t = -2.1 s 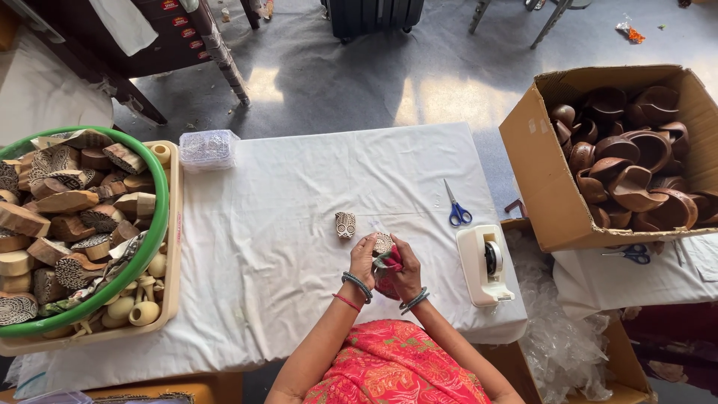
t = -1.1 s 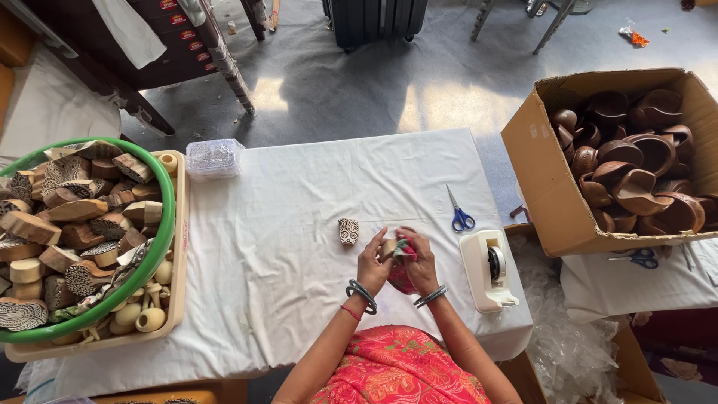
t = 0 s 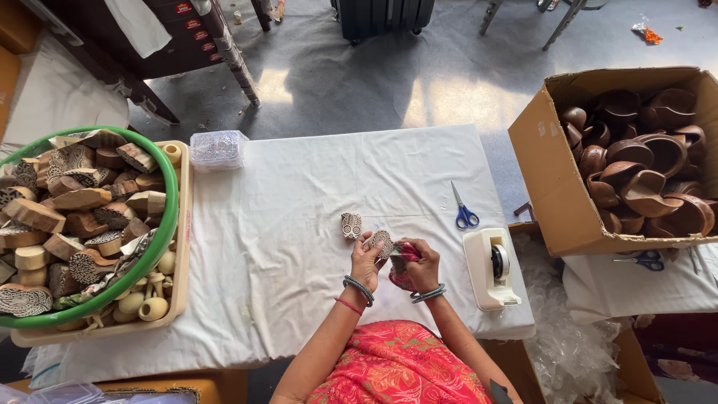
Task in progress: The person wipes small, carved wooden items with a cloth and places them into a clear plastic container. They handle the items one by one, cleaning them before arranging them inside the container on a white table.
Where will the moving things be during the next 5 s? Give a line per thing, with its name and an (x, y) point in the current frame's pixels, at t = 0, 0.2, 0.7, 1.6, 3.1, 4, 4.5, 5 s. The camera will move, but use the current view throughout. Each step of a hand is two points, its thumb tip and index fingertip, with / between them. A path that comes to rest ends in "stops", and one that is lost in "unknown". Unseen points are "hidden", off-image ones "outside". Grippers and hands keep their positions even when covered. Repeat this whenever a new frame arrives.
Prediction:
round carved wooden printing block: (379, 244) (381, 243) (384, 244) (381, 236) (378, 259) (385, 221) (381, 209) (381, 209)
red patterned cloth: (403, 265) (404, 259) (393, 266) (392, 254) (417, 295) (436, 286) (436, 286) (452, 284)
left hand: (381, 243)/(371, 232) (377, 240)/(372, 231) (373, 236)/(377, 227) (383, 233)/(386, 224) (363, 240)/(375, 243) (349, 261)/(356, 264) (345, 265)/(353, 267) (344, 259)/(351, 260)
right hand: (404, 252)/(401, 240) (406, 255)/(406, 235) (387, 271)/(386, 256) (396, 248)/(393, 228) (415, 275)/(407, 244) (380, 232)/(385, 204) (389, 233)/(395, 205) (453, 313)/(470, 281)

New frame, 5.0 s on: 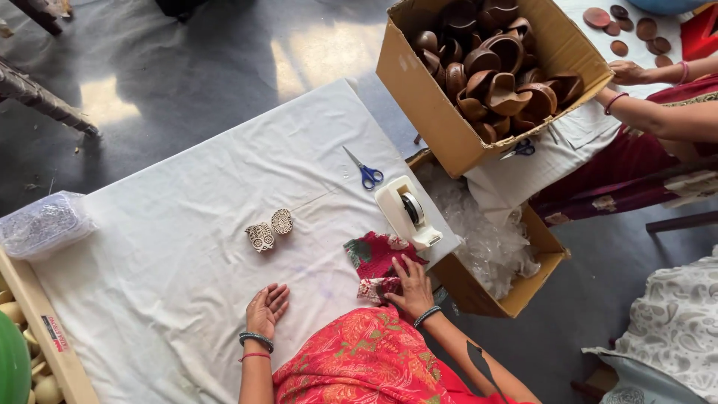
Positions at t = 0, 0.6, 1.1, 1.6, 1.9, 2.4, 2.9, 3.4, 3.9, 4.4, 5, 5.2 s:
red patterned cloth: (379, 265) (362, 227) (371, 229) stops
left hand: (265, 288)/(274, 285) (268, 289)/(277, 286) (266, 293)/(275, 289) (255, 300)/(263, 295) (253, 301)/(261, 296) (242, 296)/(251, 294) (244, 303)/(251, 303) (258, 289)/(266, 290) (452, 255)/(452, 229) (461, 239)/(461, 232) (457, 225)/(457, 226) (451, 216)/(452, 217)
right hand: (389, 294)/(393, 258) (362, 240)/(358, 221) (426, 284)/(427, 282) (464, 251)/(465, 241) (446, 225)/(444, 217) (485, 240)/(489, 229) (473, 251)/(486, 238) (463, 245)/(468, 230) (461, 222)/(464, 213) (473, 236)/(472, 230) (466, 219)/(458, 215) (473, 217)/(468, 216)

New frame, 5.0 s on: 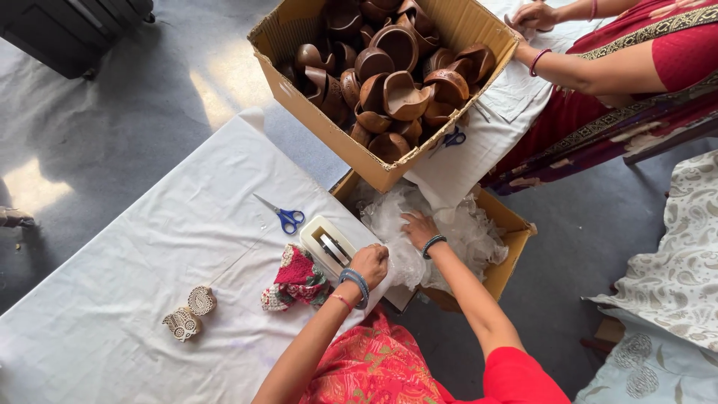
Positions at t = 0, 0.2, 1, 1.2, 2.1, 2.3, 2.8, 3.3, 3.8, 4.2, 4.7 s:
clear plastic wrap sheet: (402, 256) (392, 251) (340, 295) (306, 302) (246, 345) (228, 351) (218, 345) (189, 367) (205, 369) (194, 388) (207, 380)
left hand: (383, 257)/(385, 257) (371, 252)/(374, 252) (258, 293)/(275, 279) (225, 307)/(244, 292) (187, 360)/(170, 339) (234, 356)/(202, 338) (148, 380)/(158, 372) (142, 372)/(156, 361) (168, 371)/(175, 374) (163, 383)/(172, 378) (180, 376)/(185, 374)
right hand: (407, 235)/(399, 233) (418, 229)/(413, 228) (432, 249)/(425, 235) (426, 252)/(426, 249) (250, 317)/(251, 323) (233, 328)/(241, 333) (254, 295)/(252, 302) (204, 351)/(208, 329) (210, 318)/(208, 321) (197, 340)/(192, 330) (199, 343)/(205, 343)

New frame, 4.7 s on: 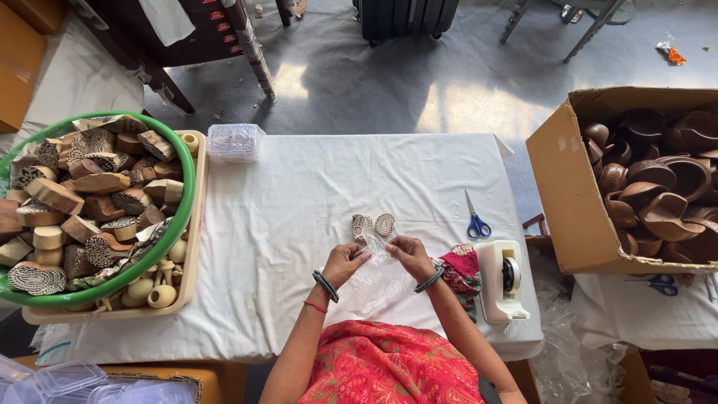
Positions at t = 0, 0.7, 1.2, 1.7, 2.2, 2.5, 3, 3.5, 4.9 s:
clear plastic wrap sheet: (376, 273) (387, 258) (377, 242) (374, 223) (341, 276) (352, 263) (391, 266) (399, 280) hidden
left hand: (370, 255)/(368, 257) (345, 267)/(344, 262) (327, 229)/(325, 229) (332, 219)/(329, 218) (314, 260)/(308, 242) (344, 271)/(343, 250) (371, 261)/(379, 254) (391, 270)/(399, 270) (190, 335)/(187, 329)
right hand: (387, 246)/(386, 249) (420, 228)/(420, 229) (421, 222)/(421, 219) (430, 224)/(423, 221) (386, 294)/(383, 280) (348, 304)/(353, 268) (380, 286)/(381, 265) (411, 280)/(402, 278) (332, 288)/(330, 281)

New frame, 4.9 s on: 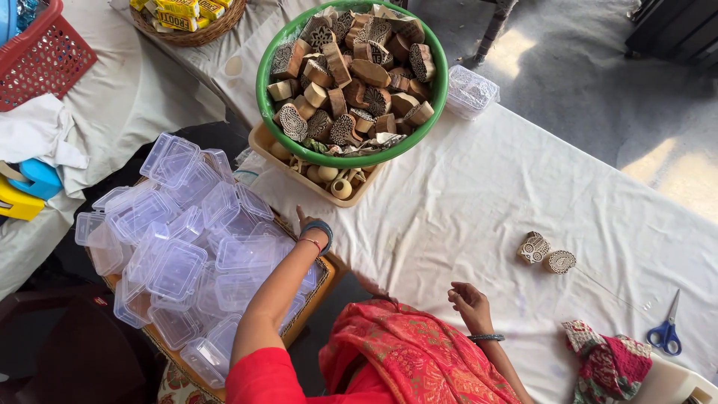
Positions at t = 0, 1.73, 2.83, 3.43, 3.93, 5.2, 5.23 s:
red patterned cloth: (608, 361) (619, 361) (533, 313) (509, 321) (557, 274) (571, 277) (563, 276)
clear plastic hinged container: hidden hidden (537, 265) (535, 257) (524, 285) (516, 287) (516, 287)
right hand: (453, 292)/(452, 283) (573, 356)/(596, 346) (510, 306)/(517, 284) (516, 292)/(506, 279) (533, 283)/(543, 261) (541, 289)/(556, 263) (537, 290)/(550, 264)

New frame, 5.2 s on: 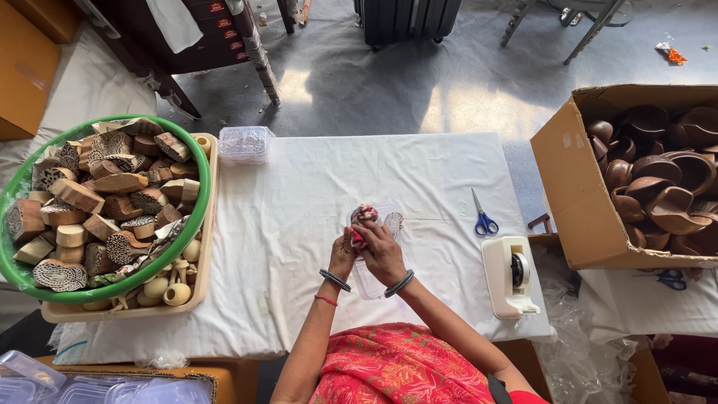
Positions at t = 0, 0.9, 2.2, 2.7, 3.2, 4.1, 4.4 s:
red patterned cloth: (361, 227) (369, 240) (383, 221) (379, 257) (361, 252) (361, 263) (372, 258)
clear plastic hinged container: (370, 252) (375, 229) (371, 239) (359, 227) (359, 224) stops
left hand: (346, 230)/(364, 238) (352, 229)/(360, 219) (344, 224)/(361, 214) (323, 218)/(337, 205) (332, 216)/(347, 205) (335, 220)/(346, 212) (345, 227)/(357, 219)
right hand: (368, 246)/(361, 222) (371, 251)/(372, 235) (383, 237)/(381, 221) (382, 262)/(373, 252) (362, 272)/(358, 253) (360, 284)/(367, 261) (371, 261)/(374, 241)

